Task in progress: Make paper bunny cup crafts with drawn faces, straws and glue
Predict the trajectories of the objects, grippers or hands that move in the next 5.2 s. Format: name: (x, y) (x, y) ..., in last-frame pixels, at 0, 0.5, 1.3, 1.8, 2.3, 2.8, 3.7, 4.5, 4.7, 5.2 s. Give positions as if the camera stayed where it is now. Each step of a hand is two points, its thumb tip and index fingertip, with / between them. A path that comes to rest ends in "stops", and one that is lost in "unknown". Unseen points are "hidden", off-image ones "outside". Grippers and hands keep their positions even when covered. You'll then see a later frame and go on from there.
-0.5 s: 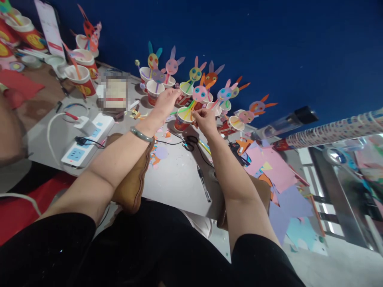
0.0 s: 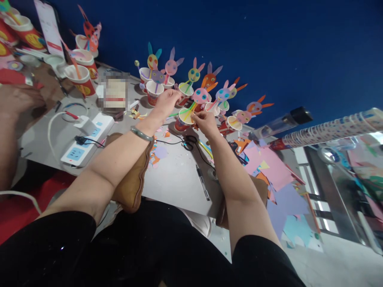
red paper cup with pink bunny and straws: (185, 119) (219, 103) (211, 108) (192, 119) (190, 120) (189, 120) (193, 122) (191, 111) (191, 113) (190, 102)
left hand: (180, 93)/(181, 97) (190, 104)/(192, 100) (192, 116)/(200, 102) (182, 98)/(185, 99) unknown
right hand: (187, 113)/(193, 119) (217, 105)/(224, 112) (213, 105)/(219, 112) (197, 115)/(200, 120) (194, 115)/(198, 120) (195, 117)/(198, 119) (201, 120)/(199, 118) (229, 133)/(229, 135) (236, 153)/(237, 153) (213, 168)/(211, 167)

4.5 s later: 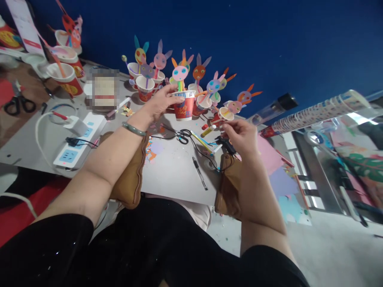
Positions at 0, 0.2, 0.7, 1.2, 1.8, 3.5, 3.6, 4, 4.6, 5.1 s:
red paper cup with pink bunny and straws: (184, 104) (184, 106) (182, 94) (184, 99) (188, 102) hidden hidden (192, 117) stops
black snips: hidden hidden hidden hidden hidden (206, 145) (206, 143) (202, 139) stops
left hand: (183, 100)/(183, 88) (183, 102)/(183, 85) (182, 90)/(180, 83) (179, 93)/(179, 90) (185, 96)/(178, 95) unknown
right hand: (222, 123)/(222, 125) (230, 142)/(230, 142) (209, 159)/(207, 158) (193, 163)/(191, 161) (250, 162)/(251, 160) (202, 152)/(207, 146) (200, 149)/(208, 144) (197, 143)/(206, 140) stops

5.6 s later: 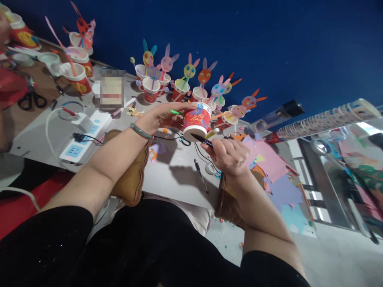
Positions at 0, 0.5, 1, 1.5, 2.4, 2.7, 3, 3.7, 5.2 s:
red paper cup with pink bunny and straws: (197, 122) (194, 116) (183, 110) (183, 114) stops
black snips: (203, 141) (201, 160) (263, 150) (251, 156) (248, 158) stops
left hand: (201, 105)/(198, 111) (198, 102)/(194, 108) (183, 115)/(186, 103) (180, 119)/(185, 113) (176, 120)/(179, 117) (177, 121)/(179, 114) (178, 122)/(180, 112) (179, 119)/(178, 106) (175, 97)/(176, 89)
right hand: (201, 146)/(209, 145) (199, 162)/(209, 160) (256, 150)/(259, 155) (251, 156)/(251, 161) (182, 105)/(187, 103) (182, 103)/(185, 105) (181, 104)/(186, 106) (180, 105)/(187, 106) outside

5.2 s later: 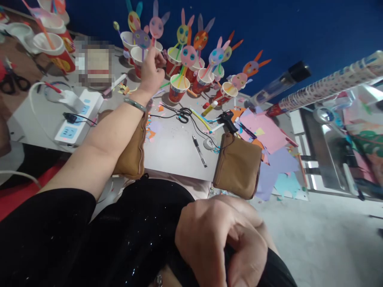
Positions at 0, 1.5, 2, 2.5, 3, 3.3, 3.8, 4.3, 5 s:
left hand: (169, 68)/(170, 58) (155, 128)/(158, 125) (160, 126)/(160, 131) (178, 145)/(181, 146) (182, 140)/(182, 142) (182, 139)/(182, 138) (181, 145)/(180, 148) (185, 156)/(187, 149) (184, 159)/(188, 152)
right hand: outside (169, 164)/(176, 147) (171, 163)/(175, 148) (175, 161)/(180, 147) (179, 160)/(183, 144) (178, 160)/(183, 143) (180, 161)/(185, 144) (181, 162)/(185, 145) (184, 161)/(185, 145)

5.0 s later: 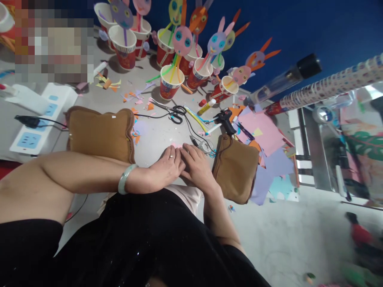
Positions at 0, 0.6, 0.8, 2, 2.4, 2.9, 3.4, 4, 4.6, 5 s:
white marker with blue end: (213, 128) (213, 128) (211, 132) (275, 161) (274, 161) (294, 156) (230, 148) (227, 144) (222, 120) (218, 118)
right hand: (176, 167)/(178, 148) (218, 135)/(213, 131) (216, 130)/(212, 132) (259, 158)/(271, 157) (254, 155)/(268, 158) (263, 155)/(280, 152) (203, 155)/(211, 156) (203, 152)/(211, 149) (207, 130)/(210, 126) (204, 130)/(207, 124)

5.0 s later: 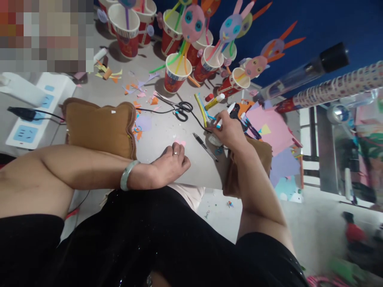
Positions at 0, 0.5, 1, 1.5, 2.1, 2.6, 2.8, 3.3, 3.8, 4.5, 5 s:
white marker with blue end: (226, 115) (227, 115) (301, 163) (228, 154) (248, 152) (206, 148) (202, 147) (208, 149) (209, 153) (203, 151) (203, 151)
black pen: (205, 147) (205, 147) (205, 147) (197, 151) (224, 141) (220, 141) stops
left hand: (178, 160)/(183, 156) (178, 160)/(182, 155) (178, 161)/(183, 155) (178, 161)/(182, 155) (178, 161)/(184, 155) (182, 163)/(187, 155) (181, 163)/(186, 155) (182, 163)/(184, 156) (182, 162)/(185, 155) (182, 161)/(188, 151) (182, 159)/(188, 150)
right hand: (209, 127)/(213, 120) (210, 128)/(216, 122) (263, 167)/(276, 167) (203, 159)/(209, 161) (225, 151)/(233, 153) (194, 153)/(195, 138) (193, 152)/(188, 143) (203, 154)/(202, 139) (197, 147)/(199, 144) (193, 145)/(194, 143) (192, 146)/(193, 143)

